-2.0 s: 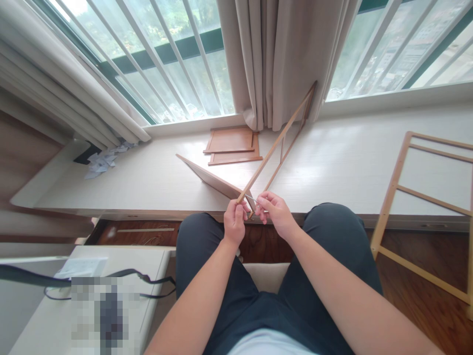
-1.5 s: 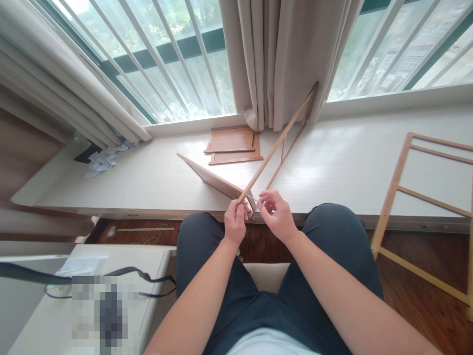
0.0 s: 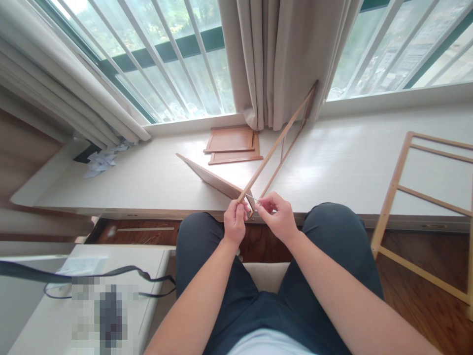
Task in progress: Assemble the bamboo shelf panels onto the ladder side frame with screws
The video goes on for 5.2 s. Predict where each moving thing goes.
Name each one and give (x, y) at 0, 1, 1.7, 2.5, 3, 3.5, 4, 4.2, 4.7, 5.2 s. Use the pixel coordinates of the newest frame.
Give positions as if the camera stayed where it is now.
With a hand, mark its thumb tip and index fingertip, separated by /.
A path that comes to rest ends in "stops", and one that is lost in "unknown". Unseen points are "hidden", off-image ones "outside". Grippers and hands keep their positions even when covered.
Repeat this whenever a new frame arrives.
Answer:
left hand: (241, 204)/(246, 206) (241, 204)/(244, 204) (243, 204)/(238, 197) (246, 206)/(242, 201) stops
right hand: (257, 206)/(260, 206) (257, 204)/(259, 207) (257, 205)/(259, 203) (256, 203)/(259, 204) (257, 203)/(259, 205) (258, 202)/(259, 205) (258, 200)/(259, 205) (256, 203)/(258, 203) (262, 194)/(259, 212) (260, 198)/(261, 210)

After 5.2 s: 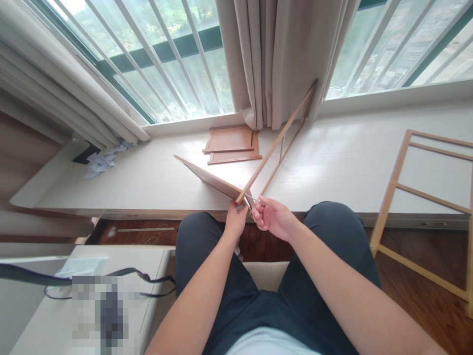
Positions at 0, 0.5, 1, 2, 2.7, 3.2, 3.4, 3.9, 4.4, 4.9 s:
left hand: (247, 206)/(242, 202) (246, 206)/(242, 202) (245, 205)/(244, 203) (241, 205)/(239, 194) (243, 204)/(236, 187) stops
right hand: (258, 197)/(260, 209) (259, 197)/(261, 208) (258, 198)/(261, 208) (258, 201)/(262, 204) (259, 207)/(258, 203) (255, 208)/(257, 203) (255, 207)/(257, 203) (255, 205)/(257, 205) (257, 202)/(258, 204) (257, 199)/(259, 205)

